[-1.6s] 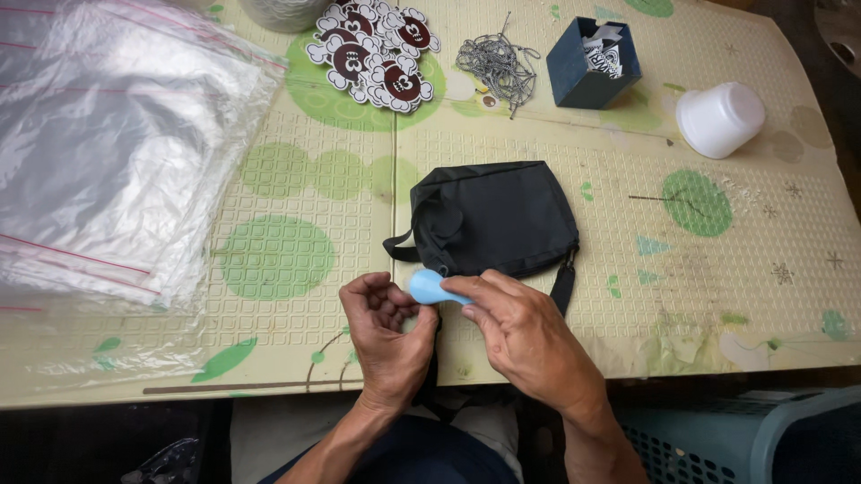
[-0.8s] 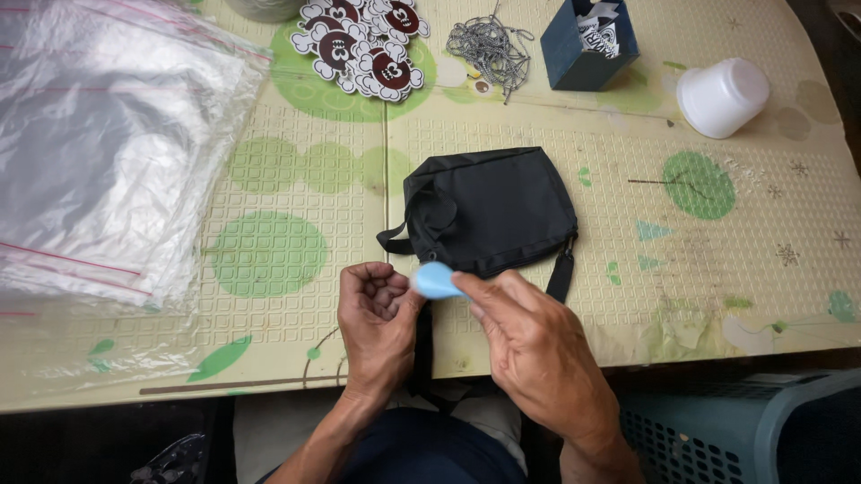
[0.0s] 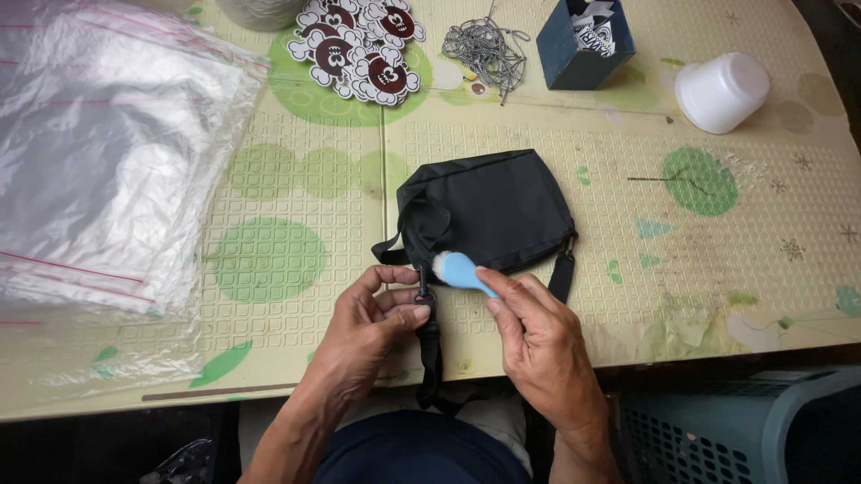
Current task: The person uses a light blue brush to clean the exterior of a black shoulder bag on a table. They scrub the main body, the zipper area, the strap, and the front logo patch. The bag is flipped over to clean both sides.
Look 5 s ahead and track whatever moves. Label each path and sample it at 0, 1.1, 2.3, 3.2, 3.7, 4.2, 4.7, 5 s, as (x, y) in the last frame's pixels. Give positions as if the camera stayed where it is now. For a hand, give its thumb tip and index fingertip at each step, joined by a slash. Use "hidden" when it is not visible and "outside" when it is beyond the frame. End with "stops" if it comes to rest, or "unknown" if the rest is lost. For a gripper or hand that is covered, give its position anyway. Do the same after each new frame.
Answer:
black shoulder bag: (484, 212) (487, 208) (486, 203) (490, 203) (489, 202) (411, 212) (409, 204) (399, 196)
light blue brush: (464, 273) (450, 298) (457, 335) (458, 323) (454, 322) (559, 292) (526, 282) (502, 244)
left hand: (427, 312)/(415, 280) (440, 305)/(444, 271) (434, 296)/(419, 238) (433, 283)/(420, 242) (430, 285)/(416, 246) (307, 261)/(264, 204) (484, 260)/(497, 244) (471, 235)/(487, 213)
right hand: (492, 299)/(478, 268) (476, 316)/(457, 291) (482, 348)/(458, 322) (483, 344)/(463, 324) (477, 346)/(459, 317) (567, 312)/(565, 285) (538, 308)/(532, 282) (515, 272)/(504, 252)

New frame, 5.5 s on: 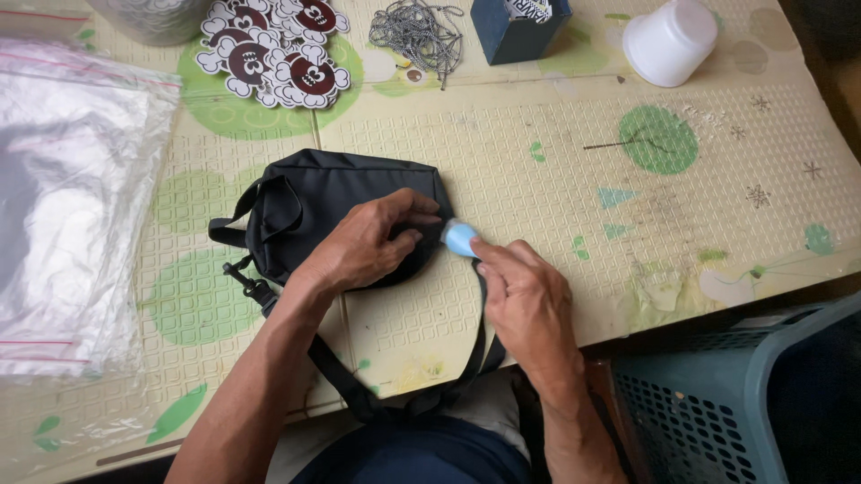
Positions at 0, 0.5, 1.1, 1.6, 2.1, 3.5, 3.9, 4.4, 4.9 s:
black shoulder bag: (336, 206) (345, 214) (355, 224) (367, 219) (363, 216) (362, 210) (363, 213) (362, 215) (360, 229)
light blue brush: (464, 241) (470, 239) (466, 250) (497, 255) (487, 276) (497, 292) (487, 319) (487, 311) (525, 273)
left hand: (416, 240)/(438, 214) (428, 245)/(437, 219) (442, 248)/(469, 254) (436, 237)/(459, 246) (428, 244)/(461, 241) (467, 259)/(469, 248) (465, 260)/(469, 248) (463, 262)/(471, 255) (459, 314)/(447, 300)
right hand: (485, 264)/(470, 244) (472, 264)/(495, 261) (462, 278)/(477, 261) (505, 268)/(508, 246) (507, 294)/(498, 271) (514, 308)/(506, 284) (509, 330)/(491, 309) (507, 322)/(494, 297) (541, 291)/(535, 270)

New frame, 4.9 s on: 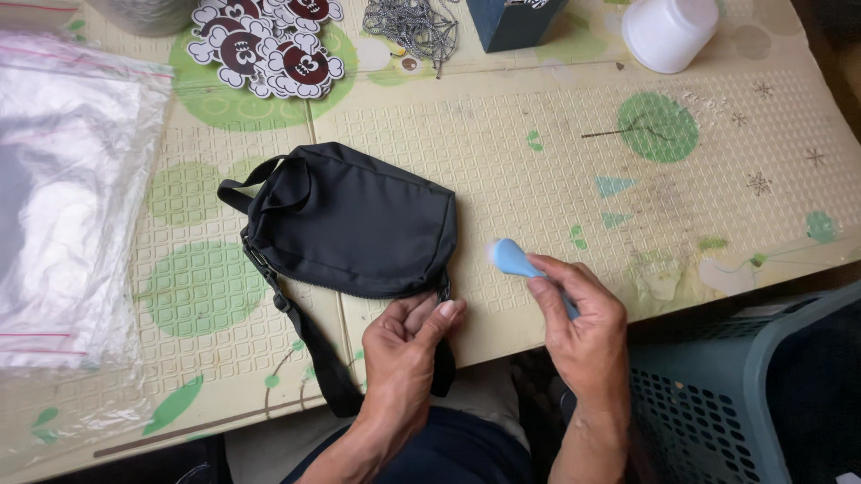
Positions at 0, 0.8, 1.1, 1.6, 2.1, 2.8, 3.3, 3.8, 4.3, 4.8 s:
black shoulder bag: (352, 221) (343, 195) (363, 187) (355, 189) (354, 187) (356, 186) (351, 190) (347, 195) stops
light blue brush: (518, 262) (496, 238) (493, 232) (471, 229) (456, 232) (458, 248) (449, 242) (447, 244) (439, 262) (440, 255)
left hand: (452, 305)/(441, 291) (430, 286)/(414, 295) (436, 243)/(432, 257) (415, 240)/(411, 262) (419, 251)/(417, 268) (419, 249)/(418, 260) (421, 251)/(418, 259) (423, 268)/(422, 254) (422, 276)/(423, 254) (411, 263)/(417, 242)
right hand: (535, 280)/(529, 259) (511, 252)/(501, 223) (514, 249)/(502, 219) (494, 242)/(472, 220) (481, 240)/(456, 221) (482, 262)/(457, 242) (473, 259)/(451, 232) (467, 264)/(447, 236) (460, 280)/(437, 254) (458, 276)/(440, 247)

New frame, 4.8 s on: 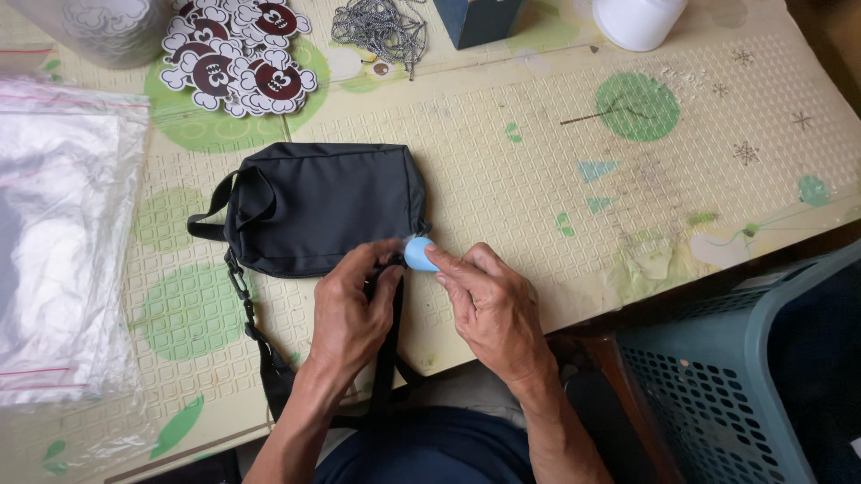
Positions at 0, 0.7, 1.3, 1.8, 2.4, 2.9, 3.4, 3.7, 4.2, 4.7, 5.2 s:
black shoulder bag: (326, 207) (329, 205) (326, 206) (326, 208) (325, 205) (322, 206) (315, 204) (314, 203) (313, 210) (321, 209) (349, 221)
light blue brush: (422, 255) (418, 267) (426, 282) (434, 270) (452, 235) (440, 242) (407, 271) (423, 249) (503, 233) (446, 231) (483, 209)
left hand: (396, 266)/(399, 245) (396, 263)/(402, 252) (392, 265)/(377, 246) (402, 284)/(405, 255) (401, 276)/(407, 263) (392, 254)/(398, 256) (378, 246)/(390, 258) (387, 245)/(400, 261) (487, 343)/(498, 295) (225, 197)/(218, 194) (215, 215)/(203, 213)
right hand: (443, 275)/(422, 247) (439, 288)/(422, 260) (444, 300)/(428, 273) (452, 289)/(440, 263) (472, 255)/(460, 230) (458, 261)/(443, 236) (425, 284)/(403, 262) (444, 269)/(433, 241) (507, 259)/(512, 226) (445, 261)/(459, 230) (478, 233)/(490, 210)

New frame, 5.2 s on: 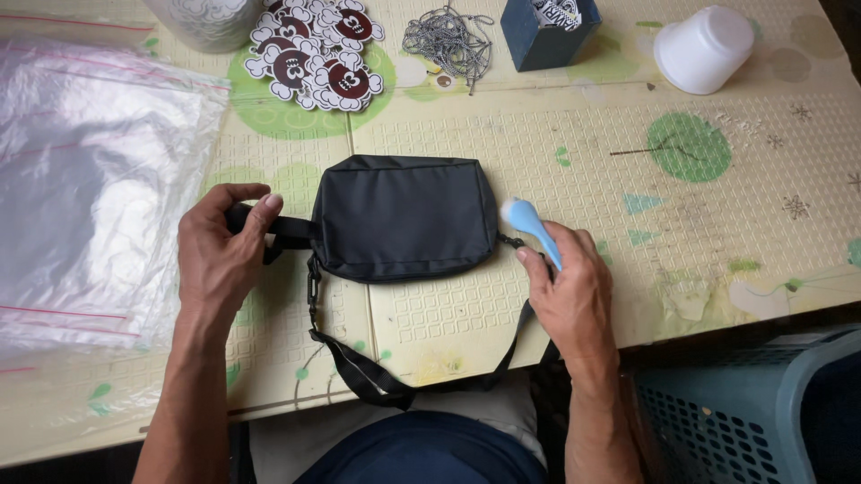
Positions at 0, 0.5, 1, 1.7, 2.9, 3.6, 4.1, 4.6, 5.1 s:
black shoulder bag: (405, 218) (405, 204) (399, 216) (507, 194) (401, 210) (397, 215) (396, 208) (397, 206) (394, 213)
light blue brush: (531, 225) (546, 199) (563, 188) (576, 215) (469, 154) (348, 231) (353, 236) (391, 260) (363, 174)
left hand: (283, 195)/(270, 192) (439, 236)/(425, 210) (506, 229)/(497, 213) (421, 240)/(463, 254) (349, 235)/(314, 212) (367, 275)/(307, 210) (358, 267)/(310, 215) (359, 273)/(324, 221) (370, 273)/(325, 211)
right hand: (524, 247)/(538, 226) (548, 216)/(543, 209) (567, 205)/(560, 202) (579, 220)/(545, 193) (469, 172)/(490, 169) (359, 217)/(357, 221) (365, 229)/(356, 231) (408, 252)/(408, 256) (384, 175)/(364, 170)

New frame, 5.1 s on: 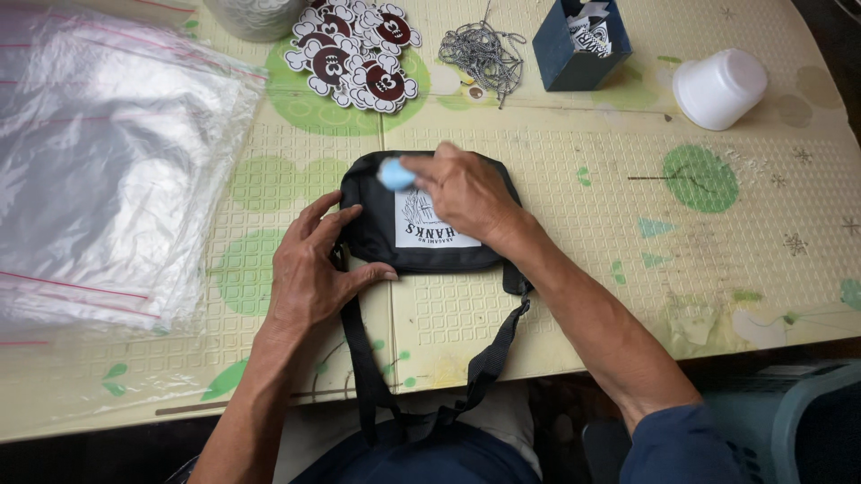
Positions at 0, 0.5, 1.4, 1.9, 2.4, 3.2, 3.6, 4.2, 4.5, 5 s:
light blue brush: (400, 173) (419, 274) (463, 160) (480, 258) (497, 160) (398, 186) (451, 165) (489, 167) (433, 175) (402, 140)
right hand: (421, 177)/(400, 170) (436, 263)/(410, 264) (482, 167)/(469, 157) (494, 249)/(474, 247) (517, 161)/(502, 153) (418, 181)/(401, 175) (468, 168)/(458, 155) (506, 177)/(496, 180) (457, 181)/(437, 168) (427, 151)/(401, 134)

